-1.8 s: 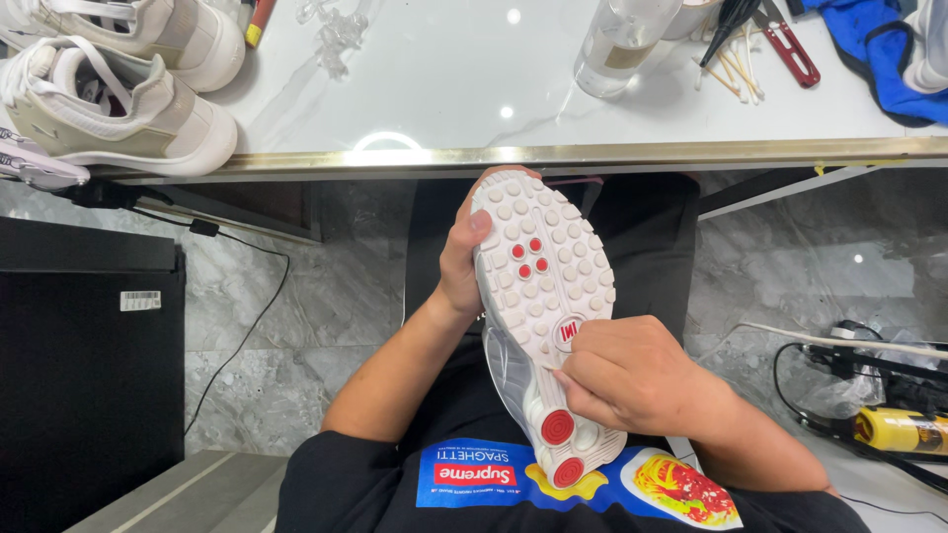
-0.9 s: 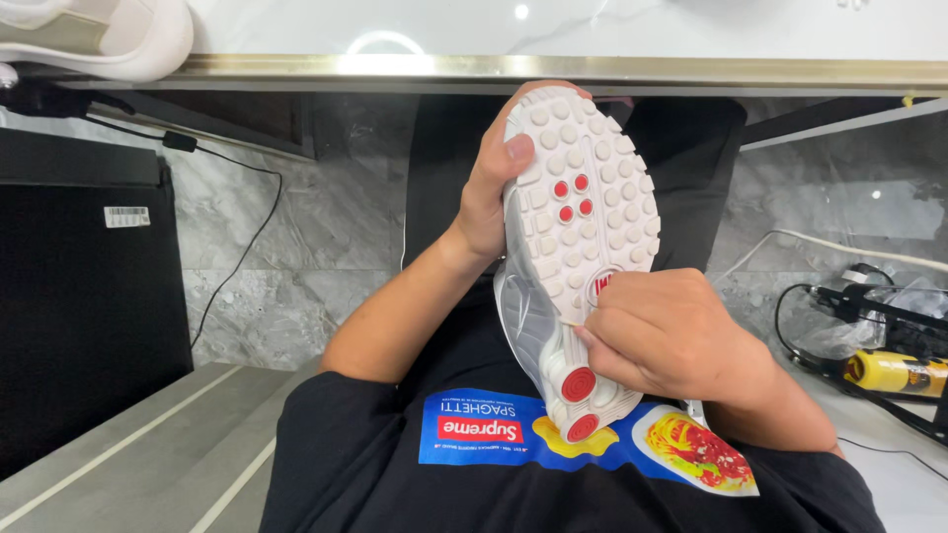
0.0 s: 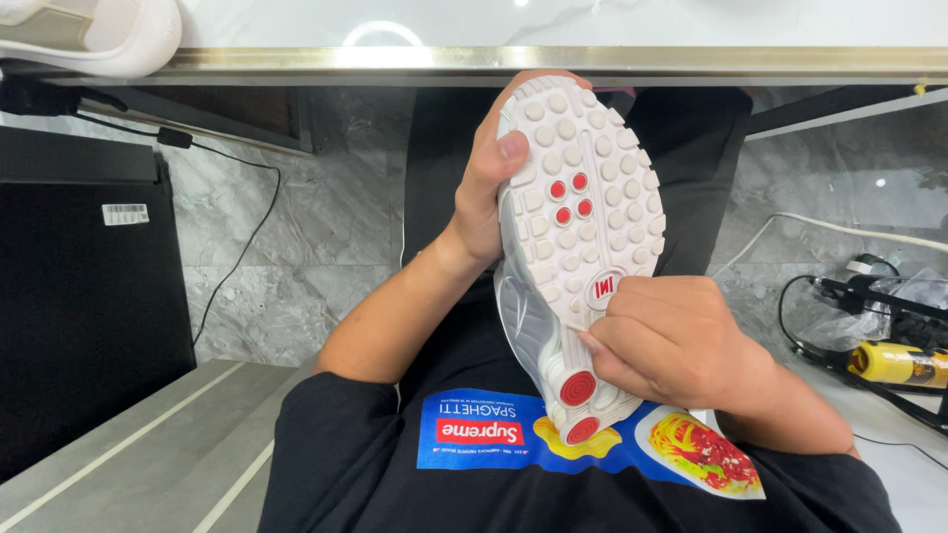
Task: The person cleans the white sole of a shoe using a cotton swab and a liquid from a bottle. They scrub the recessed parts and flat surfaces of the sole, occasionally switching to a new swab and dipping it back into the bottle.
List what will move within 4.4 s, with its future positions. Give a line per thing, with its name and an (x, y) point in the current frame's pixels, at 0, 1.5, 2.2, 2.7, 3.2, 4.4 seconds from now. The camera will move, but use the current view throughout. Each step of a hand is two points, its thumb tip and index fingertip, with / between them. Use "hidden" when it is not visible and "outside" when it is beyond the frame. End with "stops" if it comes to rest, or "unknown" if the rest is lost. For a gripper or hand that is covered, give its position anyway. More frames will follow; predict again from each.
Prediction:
wooden cotton swab: (581, 332) (573, 329) (584, 332) (576, 306) (586, 323) (578, 315)
left hand: (512, 146)/(578, 104) (498, 140)/(571, 93) (488, 139)/(563, 91) (487, 129)/(560, 102) (495, 137)/(568, 105) (490, 132)/(563, 96)
right hand: (588, 340)/(606, 338) (580, 340)/(607, 342) (589, 342)/(617, 343) (578, 311)/(599, 321) (589, 327)/(609, 332) (584, 326)/(609, 332)

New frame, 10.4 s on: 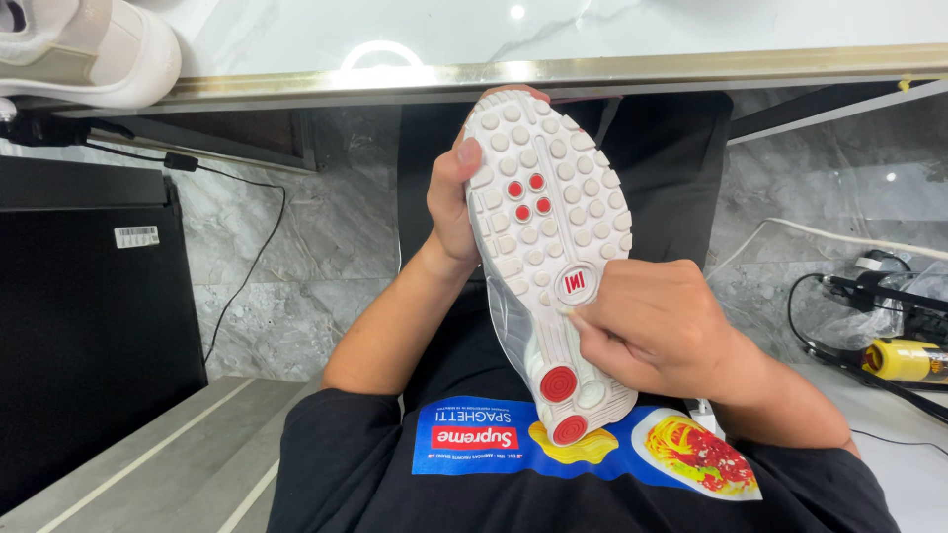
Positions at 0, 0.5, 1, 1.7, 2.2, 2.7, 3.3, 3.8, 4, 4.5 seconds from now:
wooden cotton swab: (572, 312) (568, 304) (562, 297) (574, 305) (579, 299) (586, 289) (589, 285) (583, 297) (578, 293) (588, 277)
left hand: (467, 150)/(541, 114) (476, 161)/(550, 117) stops
right hand: (583, 320)/(583, 314) (577, 310)/(586, 309) (571, 298)/(579, 300) (584, 306)/(594, 312) (590, 297)/(601, 309) (594, 291)/(604, 301) (596, 288)/(605, 292) (595, 301)/(603, 305) (591, 295)/(601, 305) (592, 280)/(602, 287)

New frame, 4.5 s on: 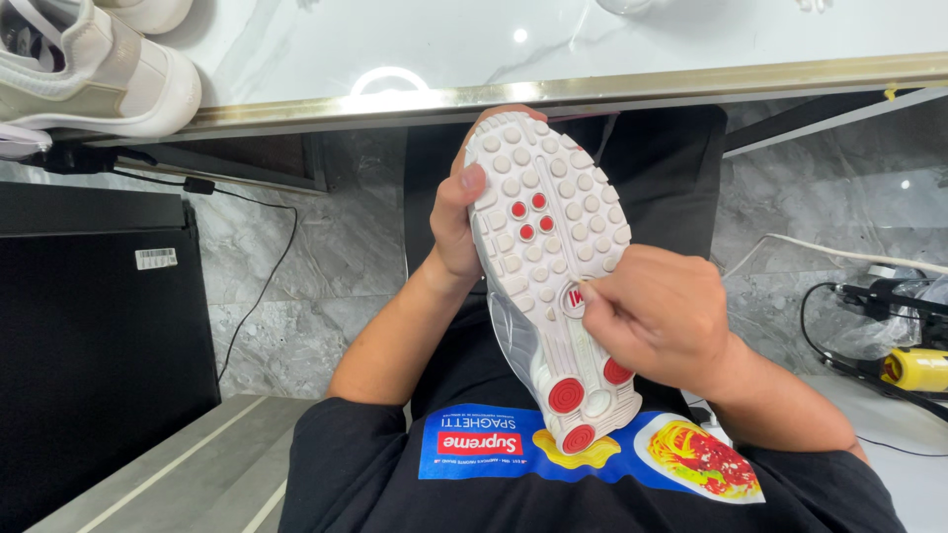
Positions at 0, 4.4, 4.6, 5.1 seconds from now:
white sneaker with red sole dots: (555, 278) (518, 271) (527, 280) (536, 280)
wooden cotton swab: (582, 283) hidden (678, 232) (637, 335)
left hand: (474, 174)/(539, 122) (408, 156)/(493, 110) (429, 143)/(518, 116) (429, 155)/(520, 118)
right hand: (586, 286)/(596, 292) outside (660, 239)/(665, 233) (619, 323)/(629, 319)

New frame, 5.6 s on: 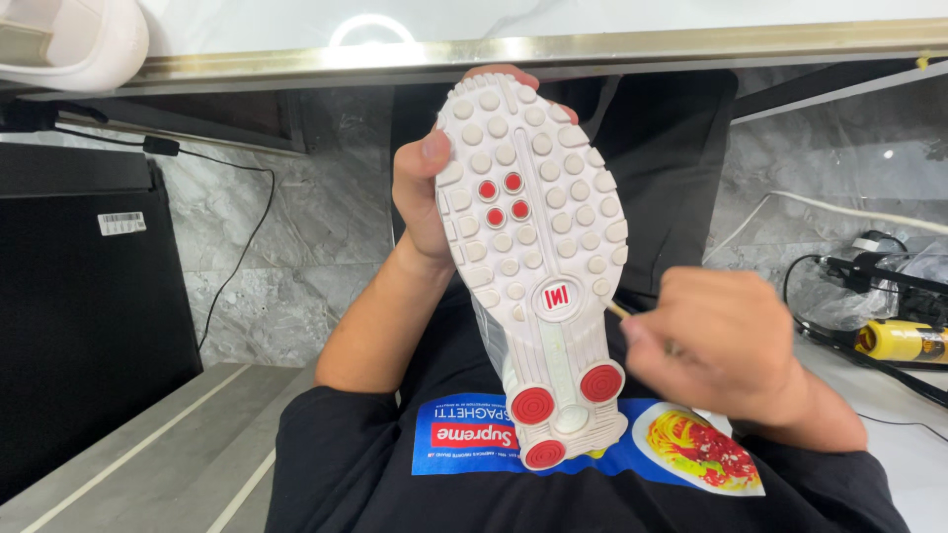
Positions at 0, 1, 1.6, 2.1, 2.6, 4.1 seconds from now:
wooden cotton swab: (630, 318) (600, 347) (620, 315) (596, 299) (586, 300) (589, 314)
left hand: (437, 141)/(528, 98) (442, 136)/(531, 97) (464, 115)/(544, 100) (470, 111)/(549, 68) (469, 112)/(546, 53) (466, 104)/(531, 19)
right hand: (624, 344)/(640, 345) (605, 351)/(626, 357) (611, 317)/(607, 300) (600, 302)/(593, 294) (600, 307)/(589, 294) (599, 321)/(593, 311)

